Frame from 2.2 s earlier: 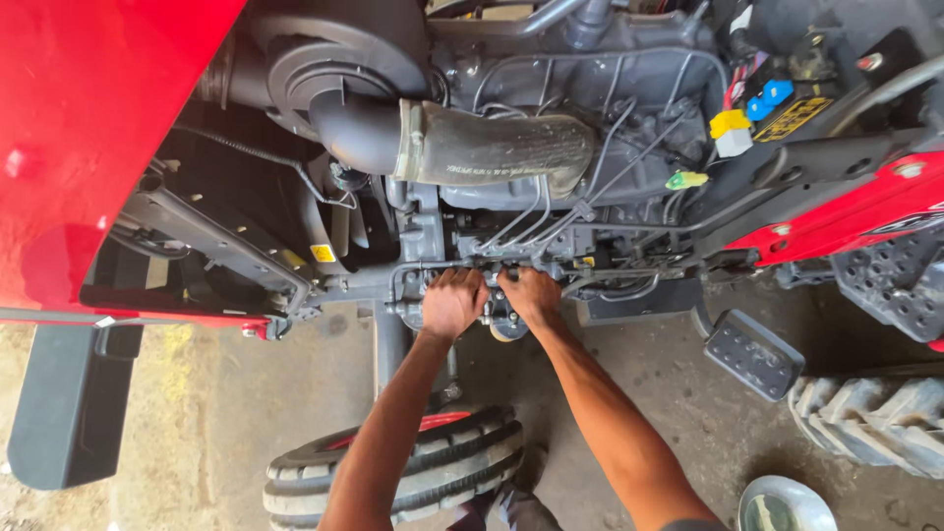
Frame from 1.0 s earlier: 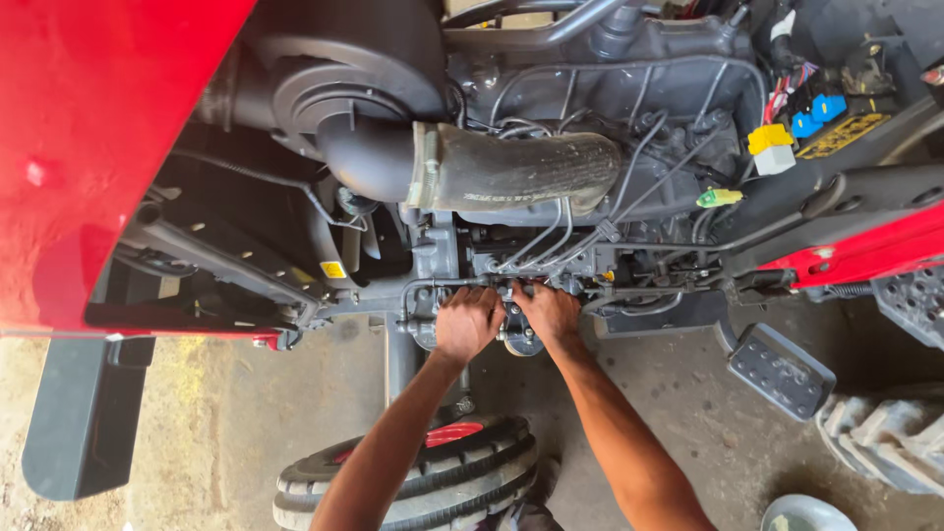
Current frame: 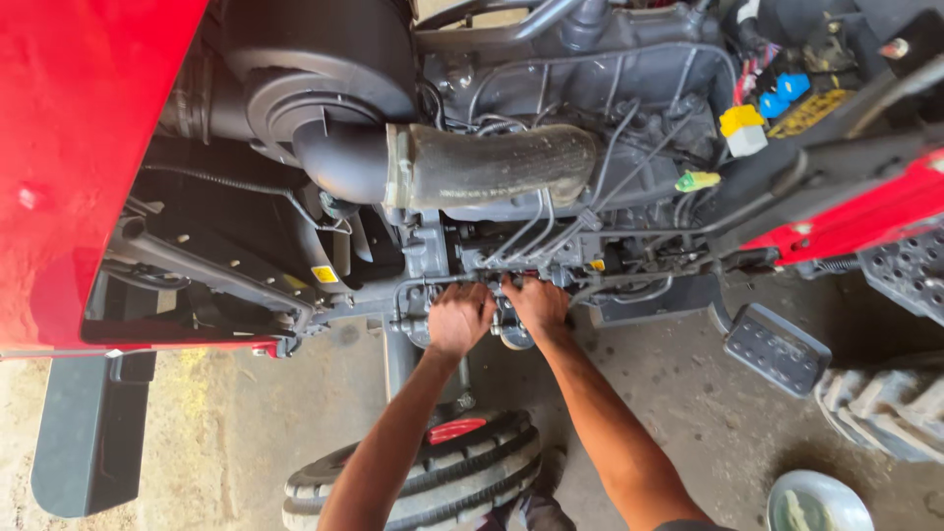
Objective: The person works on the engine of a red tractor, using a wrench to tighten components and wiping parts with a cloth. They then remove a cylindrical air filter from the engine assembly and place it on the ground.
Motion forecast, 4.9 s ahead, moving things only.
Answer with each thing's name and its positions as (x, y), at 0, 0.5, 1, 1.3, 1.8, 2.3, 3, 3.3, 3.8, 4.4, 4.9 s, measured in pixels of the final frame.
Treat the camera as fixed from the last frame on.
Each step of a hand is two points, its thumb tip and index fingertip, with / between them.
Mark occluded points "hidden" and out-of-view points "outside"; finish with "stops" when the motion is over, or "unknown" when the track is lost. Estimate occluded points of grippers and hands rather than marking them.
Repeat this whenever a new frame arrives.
left hand: (488, 293)/(479, 297) (487, 289)/(477, 294) (487, 287)/(479, 289) (487, 294)/(479, 300) (489, 305)/(483, 300) (478, 312)/(507, 276) (485, 306)/(499, 267) (502, 298)/(489, 280) (489, 292)/(482, 295) stops
right hand: (502, 277)/(520, 283) (501, 274)/(520, 276) (501, 274)/(519, 273) (500, 280)/(521, 280) (498, 280)/(519, 278) (518, 295)/(518, 273) (504, 282)/(523, 279) (508, 274)/(522, 296) (510, 289)/(519, 276) (500, 283)/(523, 280) (501, 280)/(519, 280)

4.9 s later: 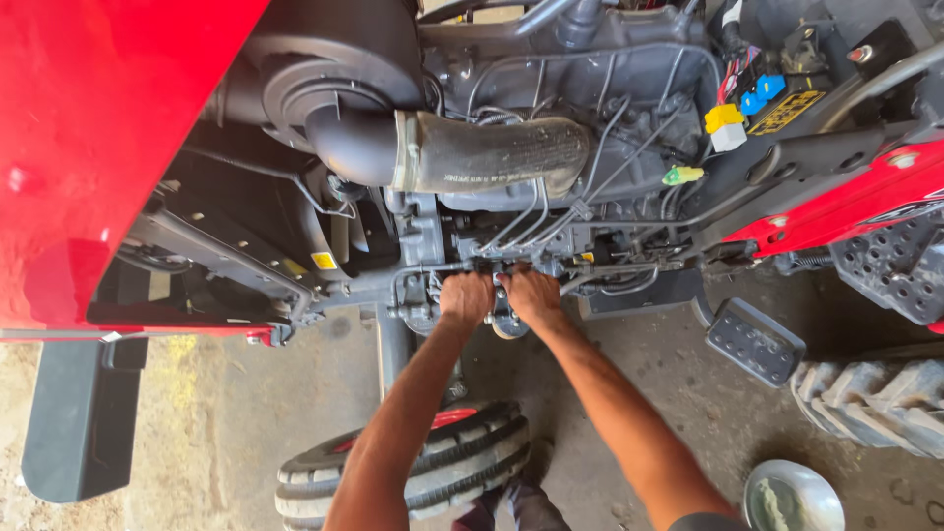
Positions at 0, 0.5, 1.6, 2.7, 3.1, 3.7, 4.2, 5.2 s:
left hand: (487, 283)/(482, 289) (487, 282)/(480, 288) (490, 288)/(483, 291) outside outside outside outside outside
right hand: (499, 273)/(516, 273) (499, 270)/(514, 286) (502, 274)/(520, 278) outside outside outside outside outside

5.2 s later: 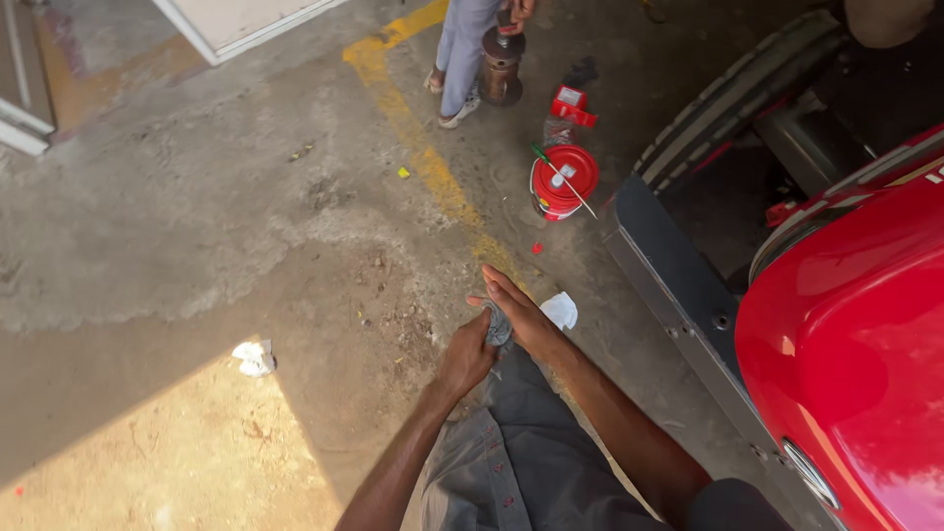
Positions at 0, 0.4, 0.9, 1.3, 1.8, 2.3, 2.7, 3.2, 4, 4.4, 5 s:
grey cloth rag: (497, 324) (501, 97) outside outside outside outside outside outside outside outside outside
left hand: (495, 340)/(498, 314) (514, 113)/(511, 108) outside outside outside outside outside outside outside outside outside
right hand: (494, 290)/(485, 270) (500, 107)/(511, 87) outside outside outside outside outside outside outside outside outside

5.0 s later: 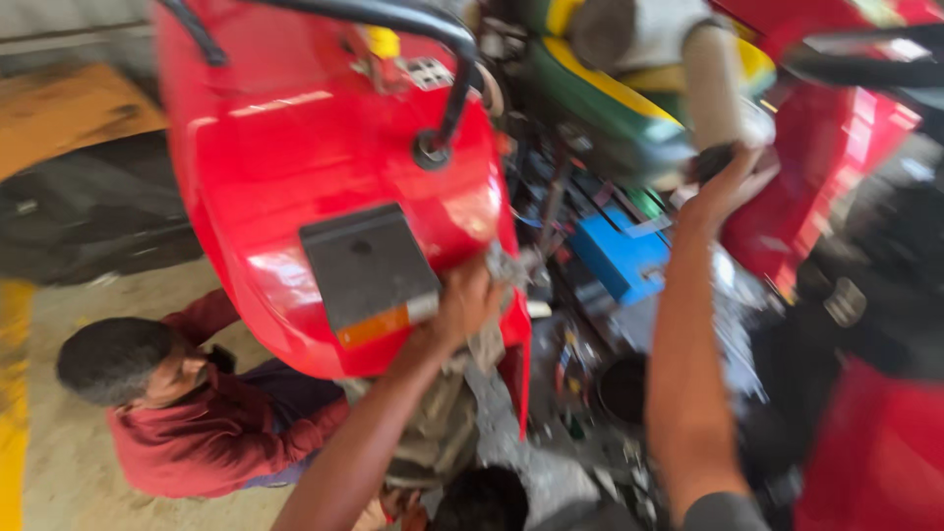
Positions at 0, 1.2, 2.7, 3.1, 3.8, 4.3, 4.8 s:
grey cloth rag: (504, 280) outside hidden hidden outside outside outside
slim beige cylindrical air filter: (714, 96) outside hidden hidden hidden hidden hidden
left hand: (502, 283)/(492, 257) outside unknown
right hand: (748, 147)/(749, 144) outside unknown

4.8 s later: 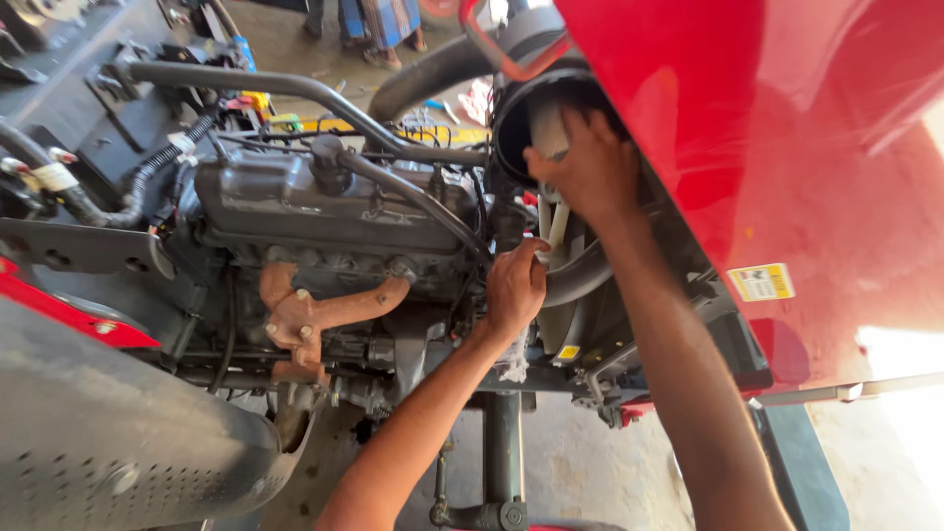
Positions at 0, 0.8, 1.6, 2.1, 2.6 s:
grey cloth rag: (513, 357) hidden outside outside outside
slim beige cylindrical air filter: (550, 133) (518, 190) hidden hidden hidden
left hand: (535, 262)/(545, 247) outside outside outside outside
right hand: (530, 154)/(566, 107) (398, 518)/(393, 521) outside outside outside

